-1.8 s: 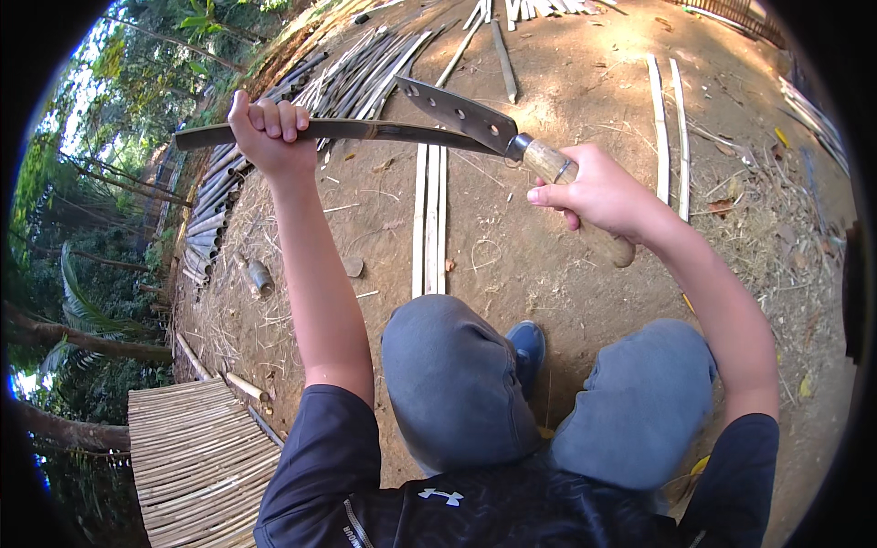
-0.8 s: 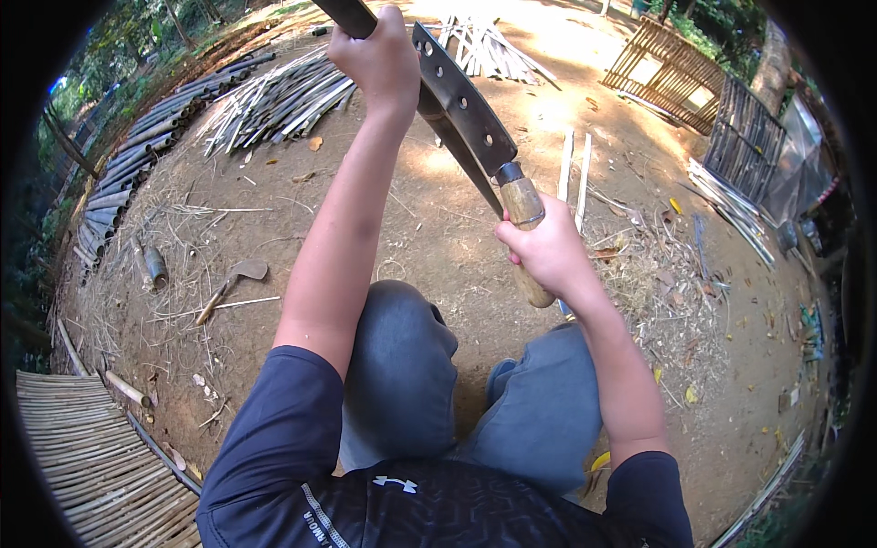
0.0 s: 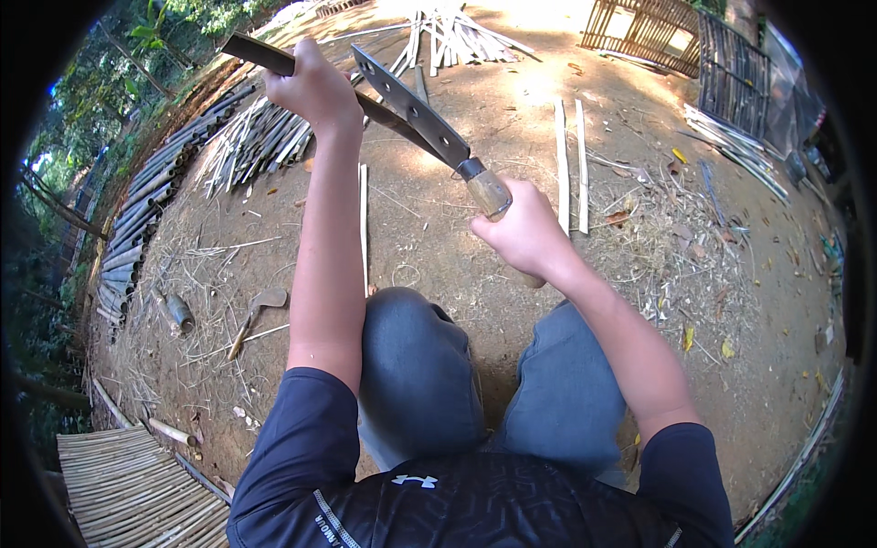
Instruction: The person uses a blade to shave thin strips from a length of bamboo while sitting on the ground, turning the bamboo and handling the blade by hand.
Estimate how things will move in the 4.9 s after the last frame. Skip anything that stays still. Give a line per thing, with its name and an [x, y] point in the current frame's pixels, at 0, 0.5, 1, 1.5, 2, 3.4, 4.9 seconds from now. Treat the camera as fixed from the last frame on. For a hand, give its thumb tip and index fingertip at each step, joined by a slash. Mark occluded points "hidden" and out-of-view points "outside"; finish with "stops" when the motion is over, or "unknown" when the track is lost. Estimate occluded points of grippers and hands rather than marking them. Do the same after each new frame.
long bamboo strip, dark on one side: [384, 116] [367, 131] [361, 136] [362, 131] [343, 146] [380, 181] [367, 187]
machete with wooden handle and holes in the blade: [456, 155] [423, 175] [423, 164] [461, 169] [475, 204] [448, 219] [447, 227]
left hand: [305, 46]/[302, 54] [279, 70]/[273, 77] [260, 81]/[256, 91] [255, 83]/[253, 86] [237, 95]/[234, 106] [335, 146]/[329, 161] [310, 154]/[302, 164]
right hand: [478, 218]/[489, 213] [464, 239]/[467, 222] [459, 230]/[458, 219] [495, 223]/[493, 217] [510, 240]/[507, 231] [485, 257]/[484, 240] [480, 262]/[479, 248]

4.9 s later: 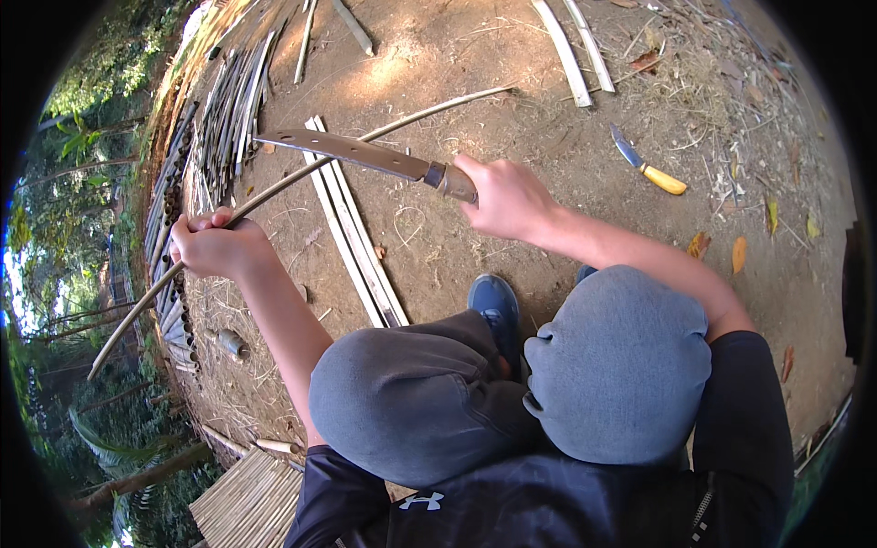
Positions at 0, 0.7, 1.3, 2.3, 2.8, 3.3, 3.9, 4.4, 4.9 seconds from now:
long bamboo strip, dark on one side: [274, 189] [284, 184] [278, 184] [280, 167] [308, 178] [313, 174] stops
machete with wooden handle and holes in the blade: [411, 169] [476, 124] [501, 126] [507, 114] [506, 144] [490, 154] [517, 143] [514, 144] [540, 138]
left hand: [185, 212]/[185, 230] [193, 212]/[190, 234] [186, 207]/[189, 226] [134, 240]/[174, 218] [160, 218]/[182, 233] [158, 221]/[178, 238] [164, 224]/[181, 240] stops
right hand: [476, 196]/[469, 176] [510, 172]/[513, 157] [532, 170]/[536, 158] [534, 163]/[541, 154] [534, 192]/[536, 179] [534, 193]/[536, 175] [546, 184]/[550, 168] [552, 190]/[554, 174] [573, 178]/[573, 167]

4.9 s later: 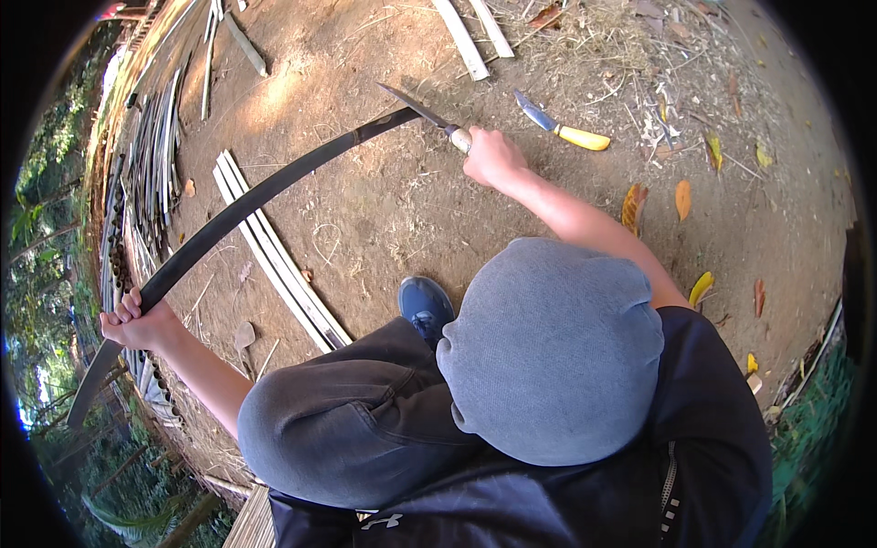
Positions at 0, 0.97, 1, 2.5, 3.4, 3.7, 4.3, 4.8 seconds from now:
long bamboo strip, dark on one side: [219, 225] [206, 243] [206, 243] [210, 243] [213, 241] stops
machete with wooden handle and holes in the blade: [438, 122] [391, 169] [395, 167] [402, 152] [400, 162] [412, 156] [441, 144] [430, 156]
right hand: [481, 156]/[479, 143] [441, 203]/[437, 182] [441, 201]/[437, 180] [450, 196]/[449, 172] [451, 198]/[453, 178] [457, 192]/[456, 171] [476, 181]/[478, 163] [469, 196]/[472, 172]

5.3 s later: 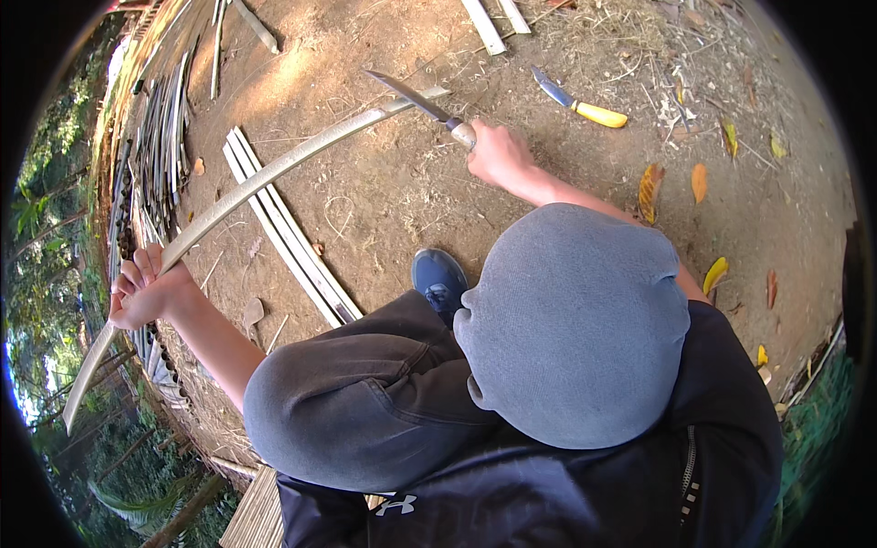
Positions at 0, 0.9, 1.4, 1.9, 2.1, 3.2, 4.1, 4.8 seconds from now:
machete with wooden handle and holes in the blade: [440, 115] [445, 119] [462, 118] [479, 121] [489, 124] [425, 116] [415, 110] [469, 105]
left hand: [111, 295]/[130, 291] [117, 290]/[136, 287] [118, 289]/[136, 287] [122, 288]/[140, 286] [123, 291]/[140, 288] [114, 291]/[133, 290] [95, 326]/[127, 290] [98, 317]/[127, 285]
right hand: [477, 155]/[478, 137] [482, 164]/[486, 139] [494, 161]/[495, 138] [509, 164]/[514, 144] [516, 166]/[522, 147] [461, 161]/[464, 141] [457, 156]/[461, 135] [495, 149]/[501, 134]

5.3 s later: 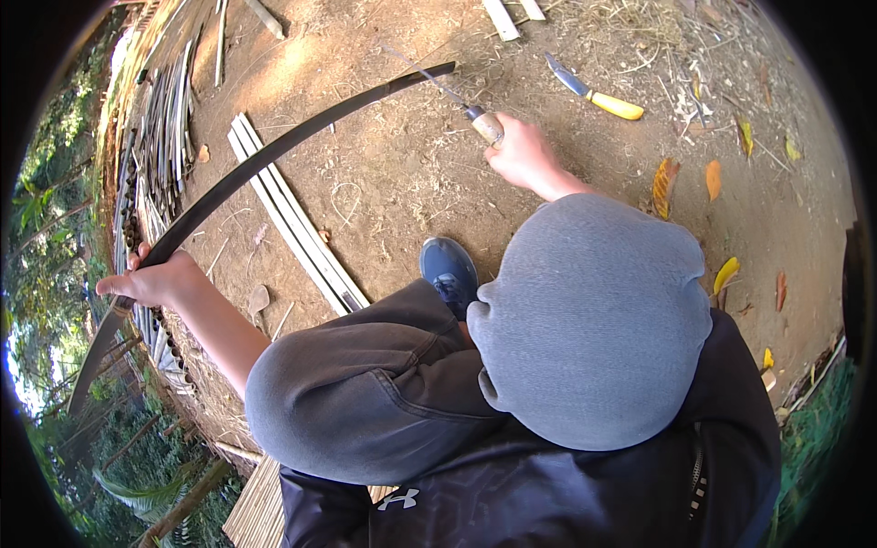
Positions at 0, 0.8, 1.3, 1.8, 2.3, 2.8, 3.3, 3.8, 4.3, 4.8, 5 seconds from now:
machete with wooden handle and holes in the blade: [460, 103] [407, 102] [422, 91] [424, 93] [467, 90] [412, 107] [368, 108] [381, 113] [415, 112] [416, 106] [476, 76]
left hand: [98, 300]/[129, 270] [99, 273]/[116, 269] [111, 266]/[133, 264] [105, 275]/[130, 274] [108, 268]/[132, 265] [100, 270]/[120, 265] [118, 269]/[133, 271] [111, 271]/[127, 273] [108, 268]/[129, 271] [115, 262]/[130, 271] [119, 263]/[131, 269]
right hand: [491, 151]/[494, 132] [458, 144]/[453, 127] [469, 132]/[462, 112] [478, 136]/[477, 117] [504, 130]/[504, 111] [458, 155]/[455, 128] [429, 153]/[426, 128] [446, 156]/[442, 129] [467, 153]/[465, 134] [472, 147]/[469, 126] [500, 120]/[502, 106]

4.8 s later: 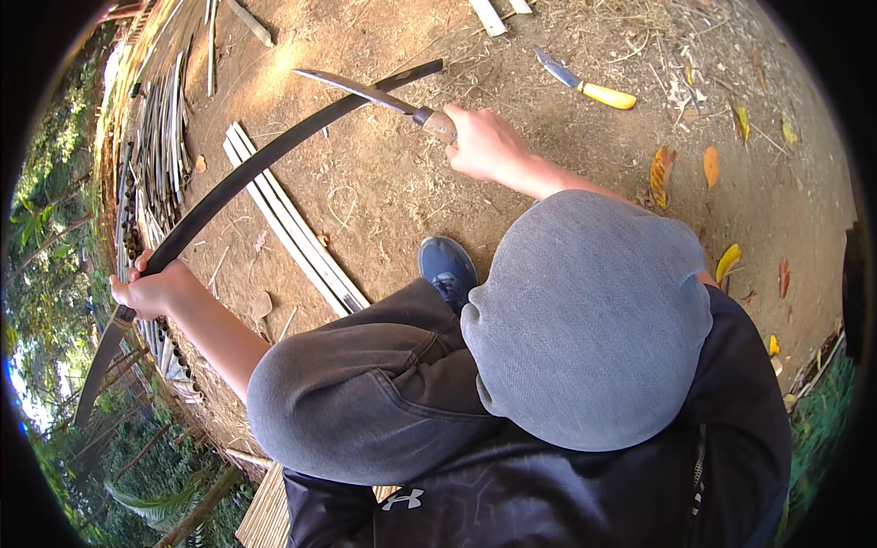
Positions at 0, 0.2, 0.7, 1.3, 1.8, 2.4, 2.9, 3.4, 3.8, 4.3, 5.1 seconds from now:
long bamboo strip, dark on one side: [222, 195] [227, 192] [216, 198] [214, 198] [222, 198] [173, 232] [143, 241] [107, 236] [126, 256] [127, 239] [143, 230]
machete with wooden handle and holes in the blade: [404, 108] [464, 75] [337, 132] [368, 115] [426, 98] [420, 75] [426, 31] outside [332, 80] [307, 87] [269, 135]
left hand: [114, 280]/[130, 287] [118, 280]/[130, 286] [107, 280]/[127, 285] [110, 284]/[129, 295] [117, 279]/[138, 298] [103, 275]/[116, 270] [67, 339]/[78, 306] [71, 300]/[89, 264] [74, 381]/[81, 325] [67, 354]/[88, 314] [70, 335]/[94, 328]
right hand: [462, 146]/[458, 125] [490, 117]/[491, 103] [413, 162]/[401, 138] [431, 150]/[425, 126] [472, 136]/[470, 116] [471, 115]/[468, 94] [482, 73]/[474, 55] [442, 46]/[444, 31] [383, 121]/[392, 96] [363, 131]/[373, 100] [358, 139]/[340, 117]

